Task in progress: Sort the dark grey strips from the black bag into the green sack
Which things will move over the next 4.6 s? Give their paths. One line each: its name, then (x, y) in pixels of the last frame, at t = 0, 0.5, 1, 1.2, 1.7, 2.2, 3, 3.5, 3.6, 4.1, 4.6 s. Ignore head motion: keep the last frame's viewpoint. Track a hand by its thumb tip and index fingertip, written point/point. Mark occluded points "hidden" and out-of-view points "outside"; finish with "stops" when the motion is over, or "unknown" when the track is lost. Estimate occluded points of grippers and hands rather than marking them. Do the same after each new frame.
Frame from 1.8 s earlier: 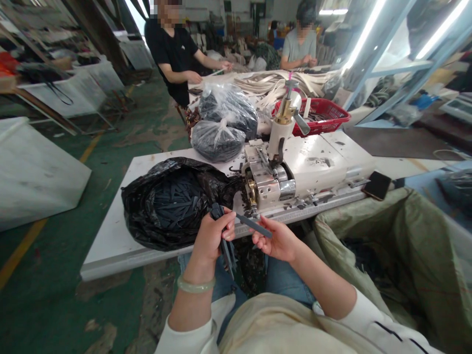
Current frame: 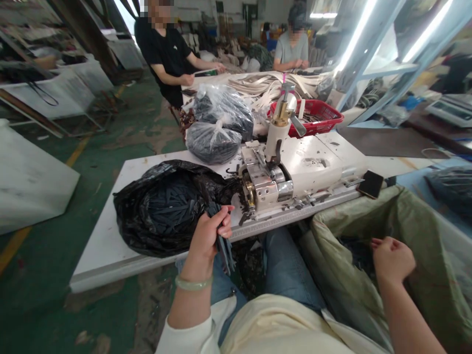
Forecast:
bunch of dark grey strips: (223, 241) (204, 220) (195, 232) (196, 253) (223, 233) (231, 253) (239, 249) (235, 236) (231, 237) (230, 256) (226, 286)
dark grey strip: hidden (220, 237) (225, 226) (225, 229) (252, 218) (277, 184) hidden hidden hidden hidden hidden
dark grey strip: hidden hidden hidden hidden hidden hidden hidden hidden hidden (240, 226) (242, 243)
left hand: (230, 209)/(233, 209) (209, 203)/(212, 210) (187, 204)/(194, 213) (206, 218)/(210, 227) (240, 223)/(233, 236) (243, 230)/(237, 240) (231, 211)/(237, 222) (223, 214)/(226, 218) (223, 218)/(222, 218) (234, 230)/(236, 229) (243, 253)/(246, 253)

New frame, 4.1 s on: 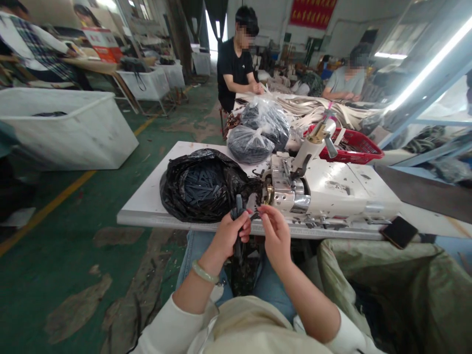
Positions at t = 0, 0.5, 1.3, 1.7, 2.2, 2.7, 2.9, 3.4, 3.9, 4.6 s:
bunch of dark grey strips: (238, 234) (228, 255) (233, 224) (233, 221) (234, 224) (238, 229) (251, 231) (231, 237) (237, 224) (239, 219)
dark grey strip: (254, 213) (250, 228) (268, 232) (286, 205) (295, 189) hidden hidden hidden hidden hidden
dark grey strip: hidden hidden hidden hidden hidden hidden hidden (264, 223) (266, 237) (279, 229)
left hand: (248, 213)/(249, 215) (249, 234)/(251, 238) (249, 220)/(243, 222) (248, 212)/(244, 219) (243, 211)/(244, 213) (250, 214)/(245, 220) (262, 222)/(259, 224) (247, 227)/(246, 226) (252, 226)/(249, 224) (253, 221)/(251, 214)
right hand: (261, 218)/(257, 209) (261, 213)/(258, 216) (272, 229)/(261, 234) (286, 207)/(281, 215) (296, 190)/(293, 197) (392, 265)/(394, 266) (348, 243)/(348, 238) (285, 211)/(278, 216) (284, 227)/(271, 238) (277, 224)/(275, 231)

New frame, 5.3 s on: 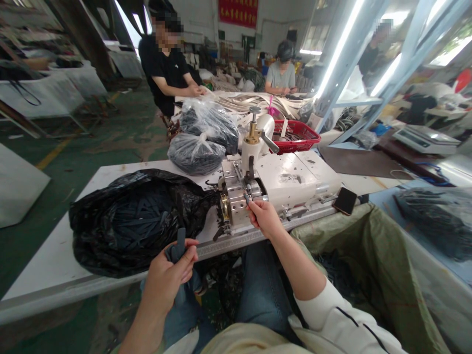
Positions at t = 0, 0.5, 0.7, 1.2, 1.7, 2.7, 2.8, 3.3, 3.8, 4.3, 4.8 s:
bunch of dark grey strips: (179, 258) (182, 260) (182, 265) (215, 272) (194, 277) (182, 266) (183, 267) (183, 276) (208, 268) (165, 272) (197, 281)
dark grey strip: hidden hidden hidden hidden (221, 245) (243, 214) (249, 202) (271, 198) hidden hidden hidden
dark grey strip: hidden hidden hidden hidden hidden hidden hidden hidden hidden (207, 273) (229, 266)
left hand: (198, 247)/(197, 244) (195, 244)/(197, 240) (190, 240)/(203, 239) (227, 266)/(229, 270) (207, 253)/(213, 263) (205, 251)/(204, 258) (202, 250)/(202, 259) (203, 249)/(205, 254) (213, 244)/(216, 235) (170, 249)/(167, 244) (220, 278)/(209, 280)
right hand: (248, 201)/(249, 210) (300, 208)/(295, 213) (348, 241)/(348, 242) (223, 239)/(216, 247) (239, 232)/(231, 236) (241, 218)/(242, 230) (249, 202)/(250, 213) (275, 197)/(271, 206) (294, 253)/(291, 253) (215, 293)/(218, 310) (243, 252)/(241, 262)

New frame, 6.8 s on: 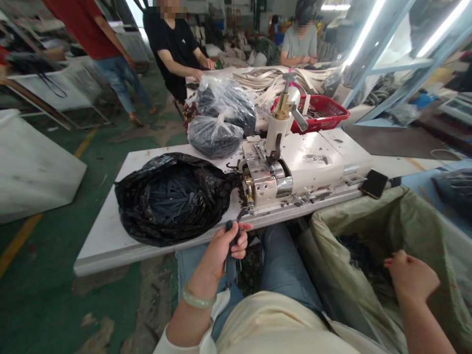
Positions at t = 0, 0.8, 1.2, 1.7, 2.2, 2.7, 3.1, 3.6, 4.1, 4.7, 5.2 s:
bunch of dark grey strips: (233, 241) (225, 247) (224, 254) (245, 248) (237, 242) (235, 252) (243, 250) (215, 246) (221, 245) (238, 244) (242, 251)
dark grey strip: hidden (239, 242) (248, 250) (264, 225) (273, 175) hidden hidden hidden hidden hidden hidden
dark grey strip: hidden hidden hidden hidden hidden hidden hidden (243, 235) (250, 233) (261, 224) (262, 221)
left hand: (241, 223)/(250, 228) (223, 222)/(227, 216) (239, 247)/(238, 260) (259, 243)/(258, 254) (255, 237)/(254, 248) (240, 224)/(251, 230) (236, 219)/(249, 214) (212, 220)/(219, 220) (232, 224)/(223, 238) (254, 235)/(252, 245) (258, 238)/(254, 243)
right hand: (391, 250)/(382, 256) (248, 254)/(243, 270) (261, 247)/(250, 237) (268, 215)/(261, 223) (271, 176)/(274, 183) (370, 234)/(377, 235) (252, 246)/(249, 257) (254, 243)/(257, 259) (263, 239)/(255, 220) (261, 216)/(269, 230) (267, 217)/(260, 220)

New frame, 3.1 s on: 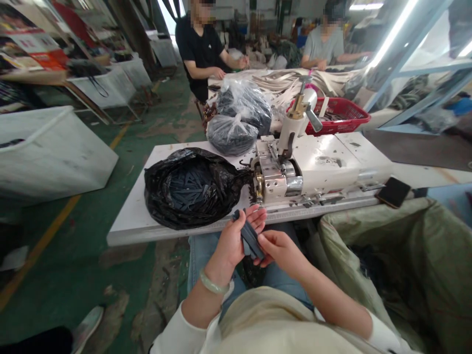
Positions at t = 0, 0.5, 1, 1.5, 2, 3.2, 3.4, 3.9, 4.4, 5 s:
bunch of dark grey strips: (249, 238) (224, 231) (230, 230) (245, 232) (248, 239) (250, 238) (258, 234) (231, 232) (234, 225) (236, 218)
dark grey strip: hidden (250, 224) (257, 223) (268, 217) (269, 214) hidden hidden hidden hidden hidden
dark grey strip: hidden hidden hidden hidden hidden hidden hidden (244, 232) (256, 222) (259, 229)
left hand: (245, 209)/(257, 207) (224, 207)/(229, 209) (241, 213)/(231, 225) (260, 225)/(258, 235) (264, 229)/(260, 234) (249, 208)/(261, 213) (254, 207)/(264, 211) (216, 204)/(223, 218) (249, 212)/(249, 213) (251, 211)/(252, 211)
right hand: (258, 235)/(254, 246) (260, 232)/(261, 248) (269, 230)/(263, 212) (268, 209)/(275, 223) (274, 210)/(267, 212) (383, 243)/(400, 245) (313, 235)/(303, 239) (248, 237)/(253, 251) (261, 223)/(250, 234) (260, 225)/(250, 234)

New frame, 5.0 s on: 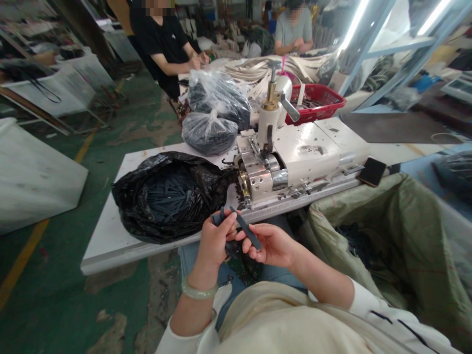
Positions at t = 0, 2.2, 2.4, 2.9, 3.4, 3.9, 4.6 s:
bunch of dark grey strips: (222, 224) (239, 238) (235, 230) (237, 246) (223, 240) (230, 241) (221, 236)
left hand: (237, 214)/(238, 214) (236, 207)/(250, 215) (239, 218)/(251, 224) (223, 218)/(231, 229) (238, 234)/(236, 237) (248, 239)/(248, 244) (235, 221)/(236, 219)
right hand: (248, 227)/(239, 238) (308, 231)/(304, 230) (236, 243)/(239, 252) (244, 246)/(250, 255) (251, 233)/(253, 238) (260, 215)/(262, 224) (266, 234)/(261, 227)

